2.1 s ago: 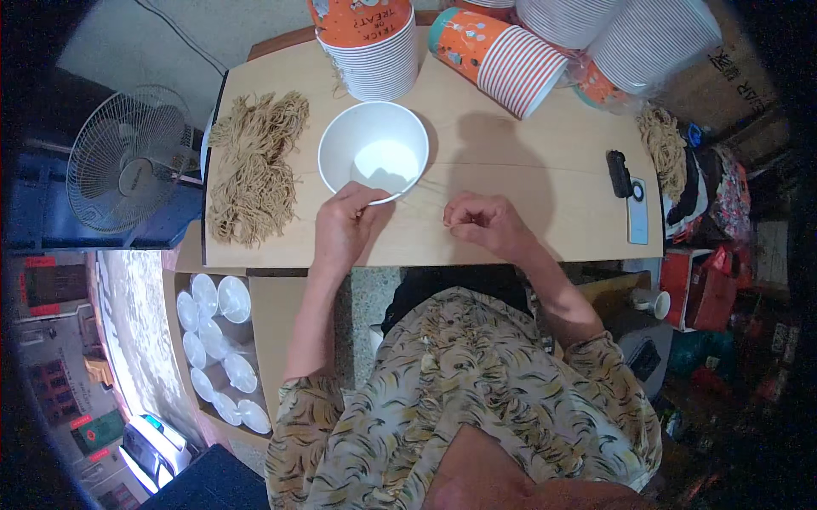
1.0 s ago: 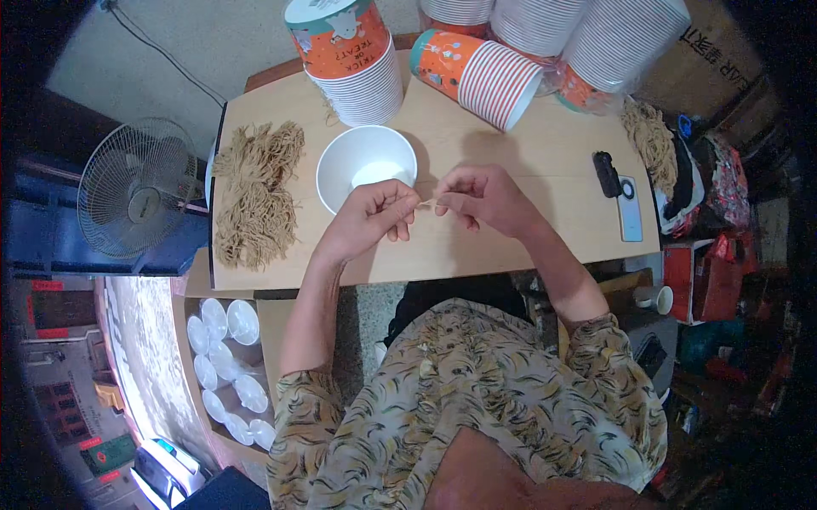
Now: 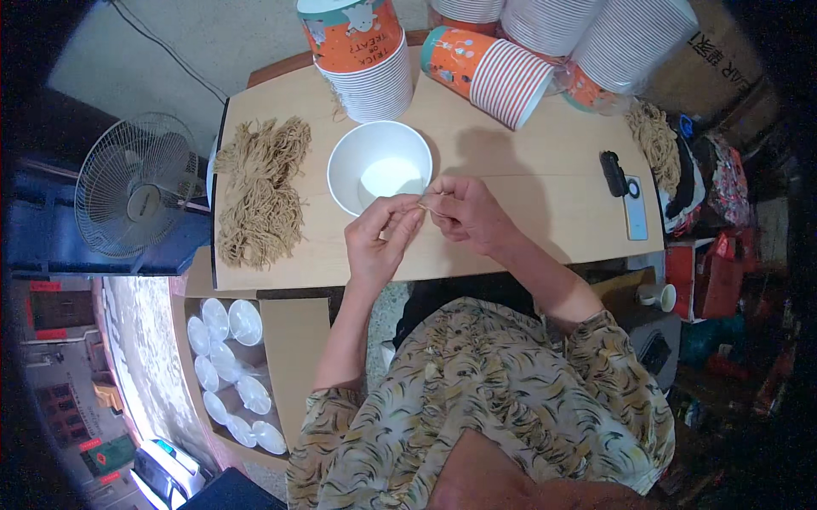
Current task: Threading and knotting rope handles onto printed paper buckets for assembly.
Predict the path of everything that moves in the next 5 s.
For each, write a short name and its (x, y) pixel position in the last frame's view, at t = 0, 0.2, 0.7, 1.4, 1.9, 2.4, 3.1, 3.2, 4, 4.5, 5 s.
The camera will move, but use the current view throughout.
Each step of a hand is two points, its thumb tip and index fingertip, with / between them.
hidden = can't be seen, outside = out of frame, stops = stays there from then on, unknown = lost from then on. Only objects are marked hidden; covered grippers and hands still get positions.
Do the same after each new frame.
left hand: (416, 211)/(415, 204) (412, 212)/(411, 205) (416, 213)/(412, 206) (408, 207)/(409, 199) (417, 211)/(419, 205) (427, 216)/(429, 206) (425, 218)/(423, 210) stops
right hand: (427, 199)/(427, 205) (425, 197)/(426, 206) (426, 195)/(427, 206) (432, 215)/(430, 204) (434, 213)/(435, 213) (438, 205)/(438, 212) (434, 214)/(428, 213) (434, 215)/(429, 213) (438, 213)/(433, 216) (444, 202)/(441, 209) (441, 210)/(438, 216)

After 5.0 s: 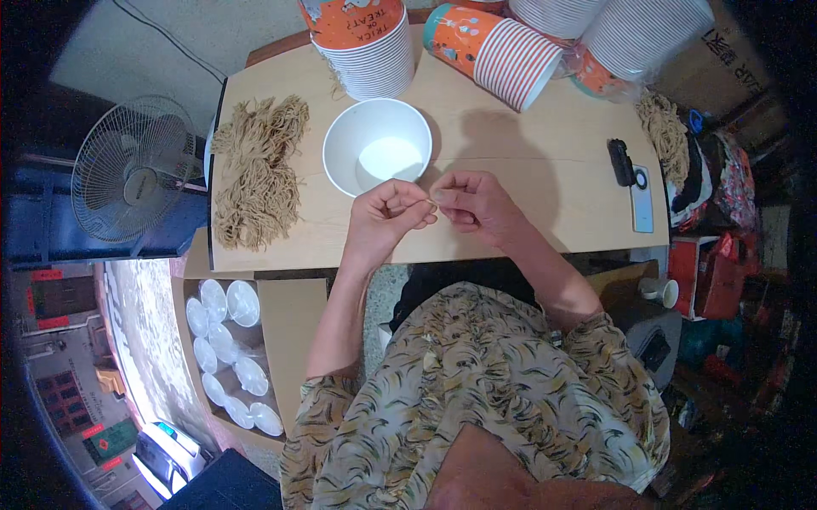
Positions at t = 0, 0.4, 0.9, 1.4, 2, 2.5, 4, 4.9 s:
tan twine strand: (431, 199) (434, 196) (436, 199) (436, 200) (436, 198) (440, 191) (488, 158) (431, 183)
left hand: (426, 205)/(424, 196) (427, 205)/(426, 198) (427, 206)/(428, 200) (425, 205)/(427, 198) (424, 203)/(427, 198) (423, 201)/(427, 190) (394, 202)/(387, 182) (441, 238)/(439, 233)
right hand: (439, 193)/(437, 199) (438, 196)/(437, 202) (442, 191)/(439, 197) (442, 187)/(444, 201) (441, 186)/(444, 195) (448, 175)/(448, 181) (573, 158)/(561, 146) (456, 210)/(450, 191)

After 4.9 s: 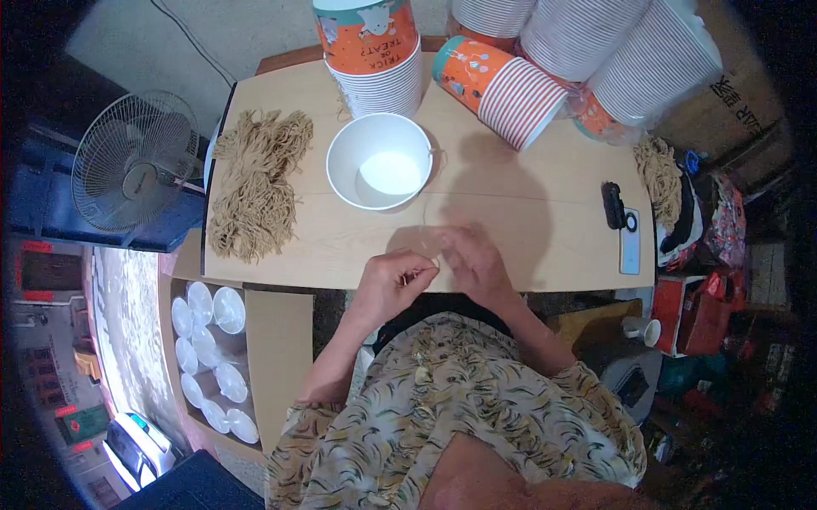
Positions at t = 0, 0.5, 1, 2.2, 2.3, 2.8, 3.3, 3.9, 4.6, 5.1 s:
orange paper bucket with white interior: (379, 161) (379, 161) (374, 159) (366, 202) (355, 184) (377, 202) stops
tan twine strand: (426, 217) (437, 208) (423, 143) (375, 167) (375, 158) (394, 190) (397, 196) stops
left hand: (431, 271)/(430, 266) (420, 262)/(418, 257) (352, 210)/(356, 199) (370, 242)/(370, 232) (368, 246)/(368, 236) (377, 268)/(383, 252) (386, 271)/(386, 257) stops
right hand: (449, 245)/(444, 226) (444, 260)/(445, 256) (446, 142)/(438, 129) (400, 181)/(399, 179) (409, 193)/(409, 191) (412, 233)/(418, 234) (415, 245)/(420, 240) stops

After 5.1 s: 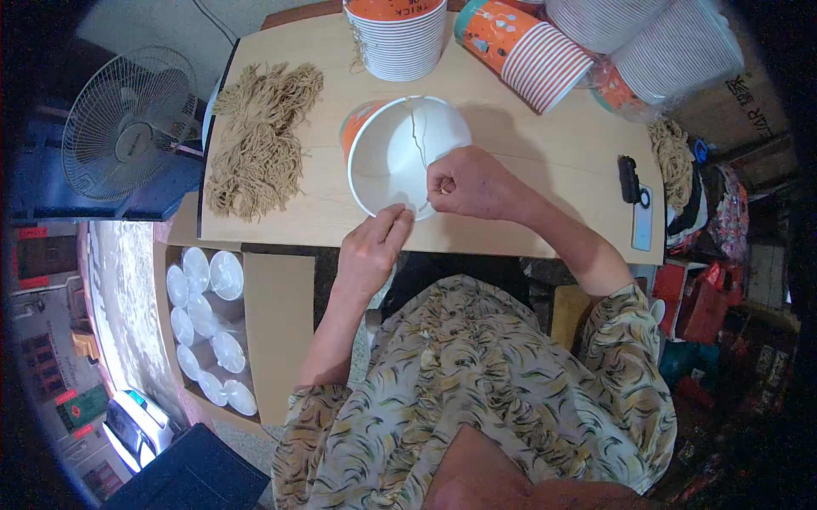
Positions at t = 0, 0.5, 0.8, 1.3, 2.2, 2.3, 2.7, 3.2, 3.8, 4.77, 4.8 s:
orange paper bucket with white interior: (402, 154) (397, 152) (402, 144) (402, 144) (407, 166) (409, 172) (418, 185) (420, 185) (422, 185) (394, 162) (395, 162)
tan twine strand: (419, 148) (407, 141) (408, 137) (409, 137) (412, 160) (413, 167) (423, 180) (425, 182) (427, 180) (395, 168) (402, 168)
left hand: (401, 230)/(407, 212) (399, 215)/(401, 203) (401, 201)/(402, 189) (393, 180)/(400, 194) (407, 232)/(410, 220) (409, 239)/(413, 226) (413, 250)/(419, 237) (417, 250)/(420, 238) (416, 250)/(420, 237) (404, 224)/(419, 207) (404, 224)/(419, 207)
right hand: (439, 197)/(445, 193) (433, 184)/(435, 185) (427, 169)/(428, 174) (425, 174)/(429, 177) (431, 191)/(437, 193) (433, 200)/(439, 201) (440, 217)/(445, 219) (439, 223)/(444, 223) (439, 227)/(445, 225) (428, 224)/(420, 218) (428, 223)/(420, 218)

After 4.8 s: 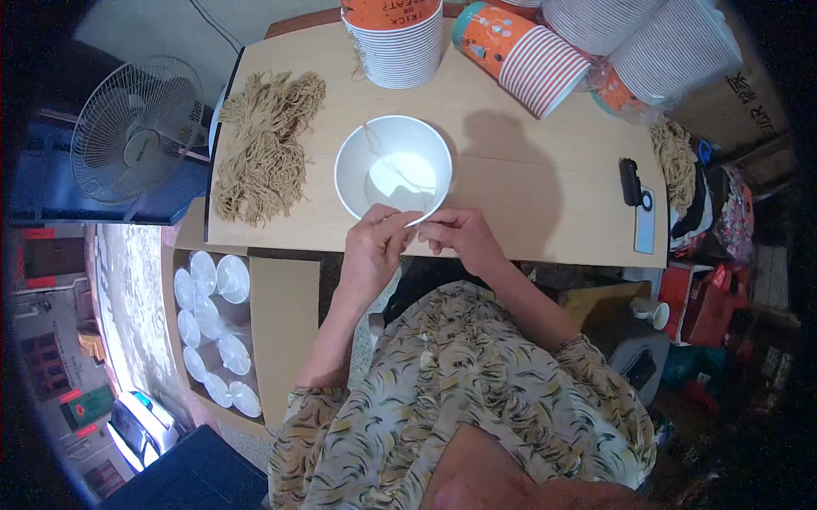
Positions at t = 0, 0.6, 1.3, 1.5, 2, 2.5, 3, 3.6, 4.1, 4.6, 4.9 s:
orange paper bucket with white interior: (393, 170) (411, 169) (411, 165) (411, 161) (403, 162) (401, 166) (406, 165) (418, 162) stops
tan twine strand: (401, 176) (429, 182) (419, 191) (423, 163) (420, 195) (411, 196) (414, 203) (412, 193) stops
left hand: (403, 230)/(417, 213) (412, 226)/(414, 221) (409, 198)/(410, 196) (412, 201)/(420, 203) (404, 203)/(415, 209) (401, 204)/(419, 218) (399, 211)/(407, 215) (402, 208)/(404, 201) (403, 207)/(405, 201) (402, 203)/(399, 197) (400, 204)/(398, 197)
right hand: (427, 229)/(419, 224) (446, 213)/(446, 206) (439, 217)/(439, 213) (425, 216)/(421, 208) (423, 179)/(426, 184) (419, 188)/(418, 187) (419, 193)/(419, 194) (412, 183)/(414, 192) (413, 184)/(417, 192) (409, 191)/(416, 198) (409, 195)/(416, 201)

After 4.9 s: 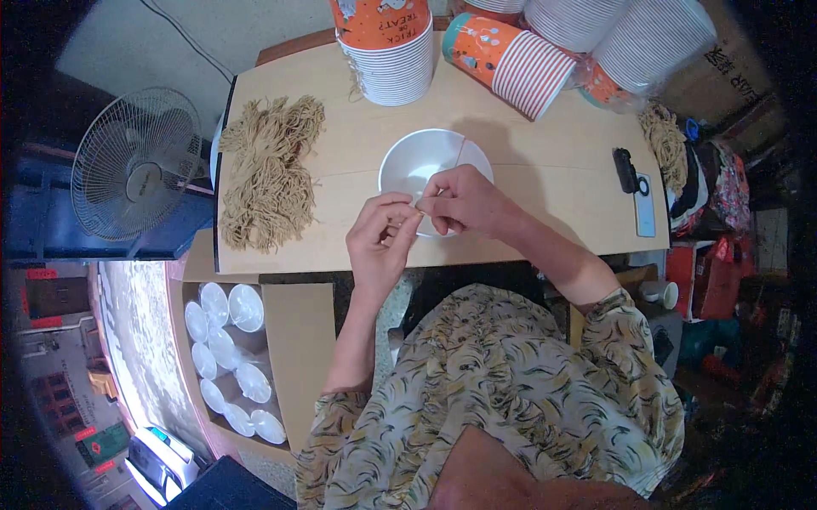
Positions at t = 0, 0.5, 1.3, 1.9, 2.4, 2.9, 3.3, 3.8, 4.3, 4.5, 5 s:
tan twine strand: (419, 204) (426, 201) (433, 205) (437, 208) (436, 205) (432, 214) (435, 212) (432, 218) (434, 213) stops
left hand: (414, 216)/(412, 210) (412, 214)/(411, 205) (425, 215)/(425, 206) (427, 214)/(427, 207) (424, 218)/(422, 211) (430, 225)/(427, 220) (425, 223)/(422, 216) (428, 226)/(426, 219) (425, 222)/(422, 217) (425, 221)/(422, 214) (423, 221)/(423, 207)
right hand: (421, 207)/(428, 212) (436, 221)/(432, 211) (435, 205)/(437, 205) (436, 197)/(435, 200) (435, 211)/(430, 209) (437, 219)/(440, 218) (438, 215)/(438, 216) (438, 223)/(440, 219) (439, 206)/(433, 206) stops

